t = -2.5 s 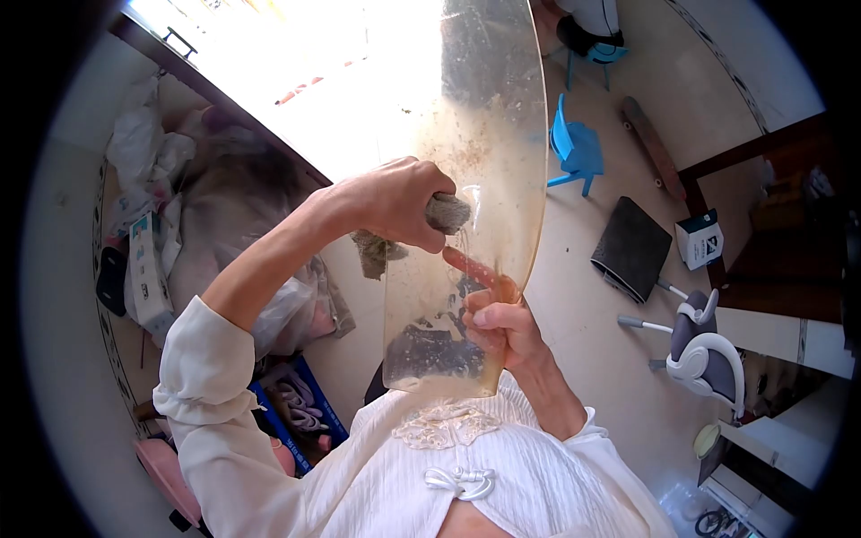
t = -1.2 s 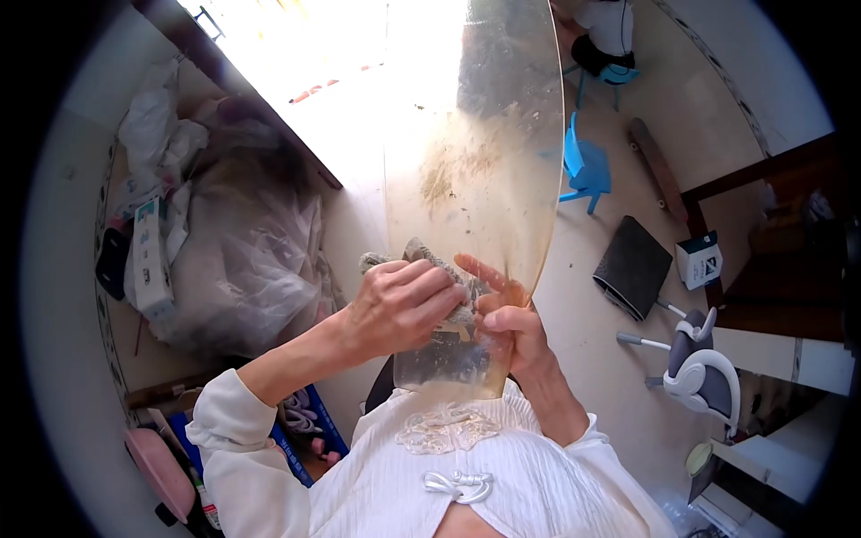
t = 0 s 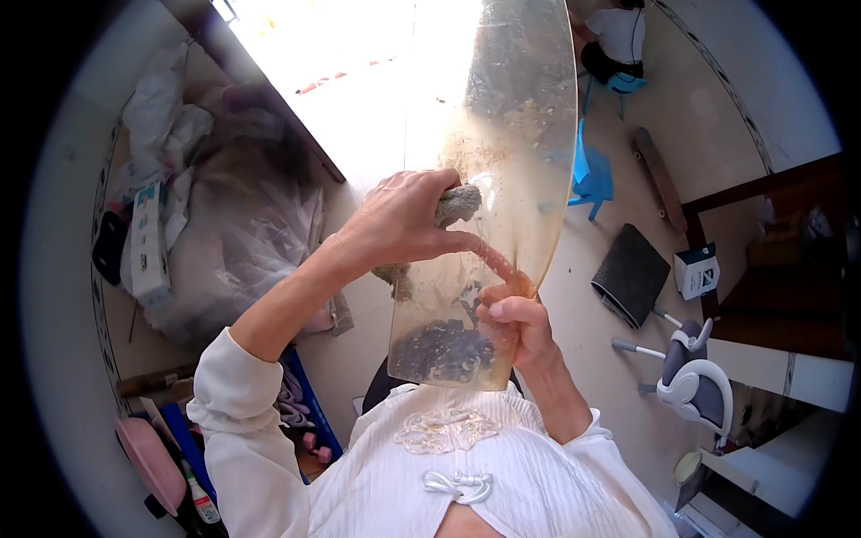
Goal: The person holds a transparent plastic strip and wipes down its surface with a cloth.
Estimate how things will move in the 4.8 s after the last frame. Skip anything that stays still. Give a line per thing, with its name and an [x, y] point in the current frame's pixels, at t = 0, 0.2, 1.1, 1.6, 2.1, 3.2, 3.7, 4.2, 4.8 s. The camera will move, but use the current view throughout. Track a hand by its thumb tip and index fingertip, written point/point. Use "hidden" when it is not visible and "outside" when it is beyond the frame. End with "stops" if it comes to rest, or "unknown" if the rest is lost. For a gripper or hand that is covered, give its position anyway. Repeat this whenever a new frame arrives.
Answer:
transparent plastic strip: [491, 161] [493, 161] [503, 152] [504, 156] [511, 162] [529, 153] [538, 150] [537, 149] [527, 147]
grey-green cloth: [441, 213] [449, 216] [464, 216] [476, 211] [490, 243] [491, 213] [499, 212] [500, 211] [492, 208]
left hand: [466, 236]/[445, 204] [464, 238]/[449, 210] [472, 230]/[481, 217] [474, 233]/[485, 222] [484, 251]/[493, 239] [509, 226]/[501, 205] [517, 230]/[505, 204] [514, 227]/[503, 203] [507, 221]/[497, 202]
right hand: [498, 314]/[471, 249] [498, 320]/[471, 253] [503, 324]/[478, 261] [510, 319]/[484, 263] [518, 321]/[493, 268] [528, 320]/[507, 264] [536, 322]/[514, 267] [536, 318]/[513, 265] [526, 311]/[504, 257]

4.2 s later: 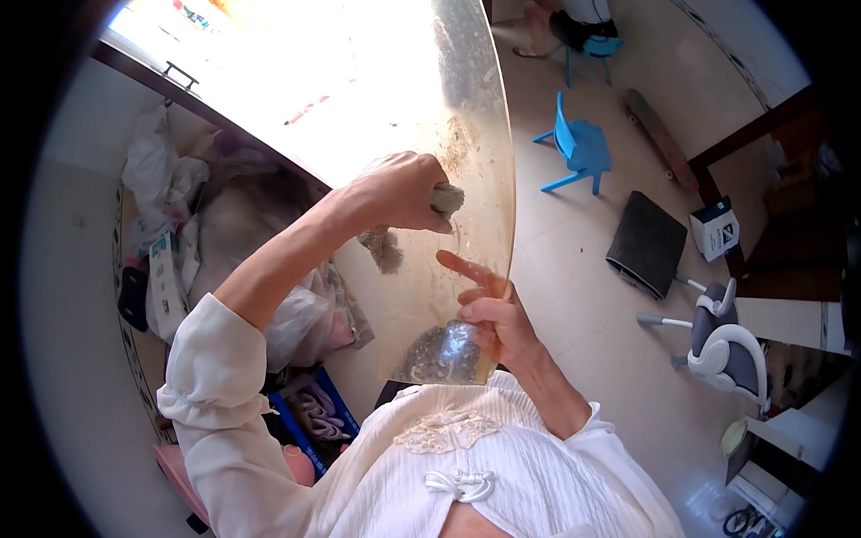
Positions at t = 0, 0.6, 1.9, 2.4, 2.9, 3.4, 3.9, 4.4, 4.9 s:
transparent plastic strip: [439, 141] [430, 142] [424, 155] [417, 127] [424, 114] [385, 91] [339, 97] [390, 85] [408, 61]
grey-green cloth: [420, 213] [414, 211] [419, 234] [381, 188] [426, 234] [363, 207] [339, 226] [363, 196] [395, 183]
left hand: [436, 225]/[423, 204] [431, 220]/[419, 204] [413, 235]/[425, 224] [388, 178]/[400, 176] [422, 233]/[428, 230] [375, 184]/[380, 179] [352, 197]/[358, 192] [380, 180]/[379, 184] [412, 169]/[408, 174]
right hand: [469, 315]/[444, 263] [458, 309]/[435, 257] [457, 311]/[433, 257] [455, 313]/[432, 259] [468, 300]/[449, 254] [441, 278]/[428, 257] [431, 150]/[405, 150] [437, 151]/[431, 162] [455, 140]/[485, 152]

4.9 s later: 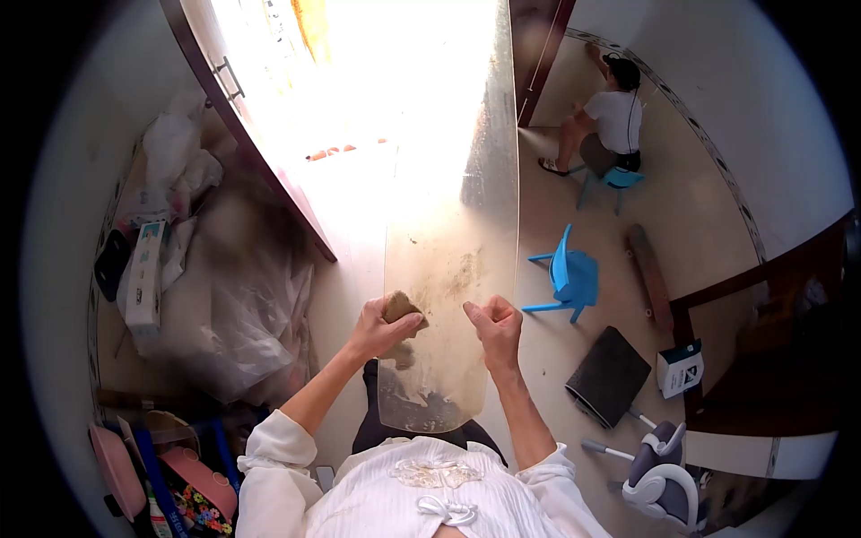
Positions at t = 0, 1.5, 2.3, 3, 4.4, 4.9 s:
transparent plastic strip: [452, 202] [432, 227] [453, 237] [439, 224] [451, 228] [439, 231]
grey-green cloth: [401, 321] [416, 270] [389, 304] [442, 324] [437, 326] [426, 331]
left hand: [420, 315]/[415, 315] [458, 264]/[461, 261] [400, 288]/[402, 285] [448, 319]/[460, 314] [438, 327]/[457, 318] [436, 314]/[448, 314]
right hand: [469, 302]/[491, 322] [416, 352]/[421, 319] [434, 342]/[433, 322] [447, 333]/[440, 340] [445, 334]/[443, 335] [431, 342]/[434, 334]

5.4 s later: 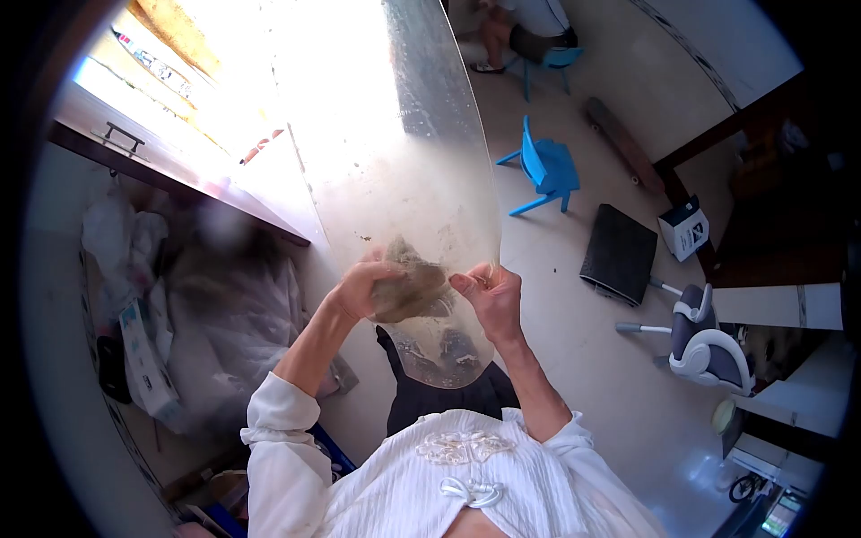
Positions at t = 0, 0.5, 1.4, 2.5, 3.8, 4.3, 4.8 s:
transparent plastic strip: [401, 175] [388, 188] [395, 201] [393, 164] [398, 169] [400, 162] [394, 160]
grey-green cloth: [408, 285] [405, 283] [370, 307] [379, 208] [399, 229] [409, 212] [414, 227]
left hand: [397, 269]/[420, 259] [374, 237]/[417, 244] [373, 285]/[381, 274] [397, 193]/[394, 188] [415, 238]/[420, 226] [430, 220]/[434, 212] [439, 238]/[445, 225]
right hand: [451, 277]/[464, 287] [421, 271]/[431, 279] [426, 267]/[424, 259] [421, 296]/[395, 254] [431, 291]/[413, 263] [422, 292]/[406, 262] [428, 282]/[420, 267]

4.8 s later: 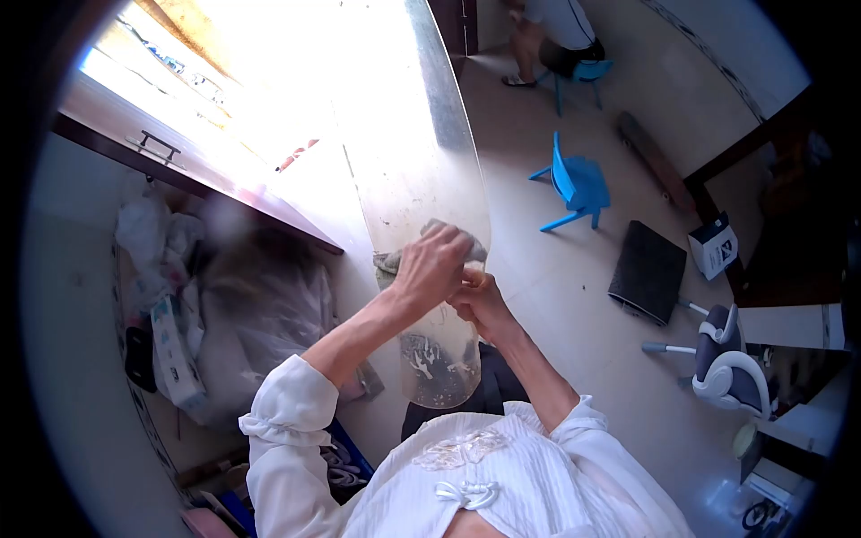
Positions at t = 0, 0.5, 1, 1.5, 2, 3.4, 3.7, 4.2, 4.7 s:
transparent plastic strip: [420, 182] [420, 181] [418, 177] [423, 183] [420, 179] [413, 193] [397, 187] [404, 208] [340, 200]
grey-green cloth: [437, 246] [423, 217] [442, 249] [427, 209] [441, 251] [354, 262] [385, 237] [341, 290] [320, 278]
left hand: [460, 257]/[466, 245] [447, 218]/[449, 211] [462, 257]/[470, 249] [451, 213]/[458, 203] [461, 259]/[470, 249] [348, 220]/[350, 219] [375, 210]/[396, 208] [347, 268]/[354, 270] [350, 278]/[349, 267]
right hand: [449, 298]/[443, 283] [446, 297]/[436, 279] [451, 292]/[441, 274] [443, 298]/[439, 290] [449, 299]/[441, 284] [439, 292]/[430, 290] [436, 300]/[421, 306] [428, 278]/[424, 281] [367, 301]/[361, 283]

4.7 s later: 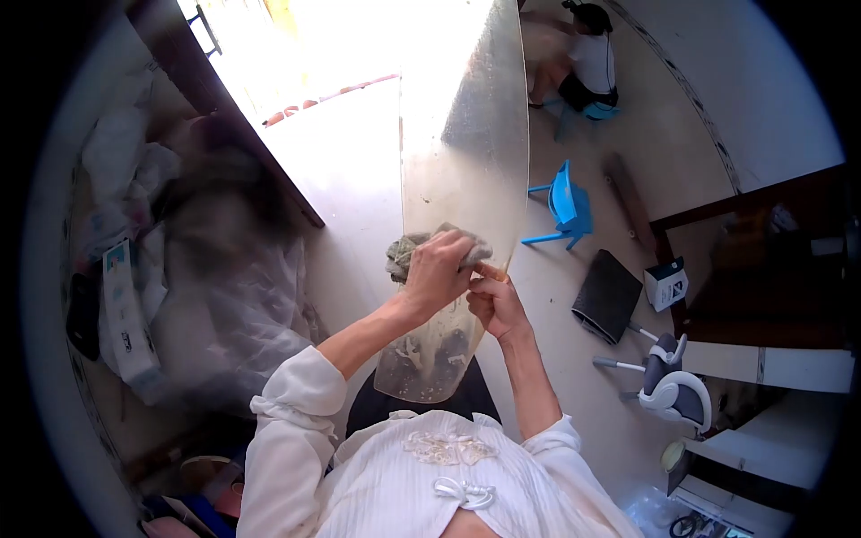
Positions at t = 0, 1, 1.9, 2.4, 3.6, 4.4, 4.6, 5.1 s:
transparent plastic strip: [464, 175] [513, 193] [515, 199] [523, 203] [513, 206] [518, 188] [516, 183] [501, 189]
grey-green cloth: [430, 252] [469, 247] [470, 247] [474, 261] [464, 273] [466, 243] [431, 227] [462, 239]
left hand: [471, 259]/[476, 247] [490, 253]/[498, 244] [489, 254]/[498, 246] [492, 264]/[500, 252] [492, 276]/[504, 269] [506, 247]/[508, 243] [446, 185]/[446, 190] [468, 210]/[474, 206]
right hand: [472, 284]/[464, 265] [491, 310]/[488, 296] [507, 312]/[490, 283] [508, 317]/[486, 284] [510, 323]/[489, 294] [512, 314]/[496, 294] stops

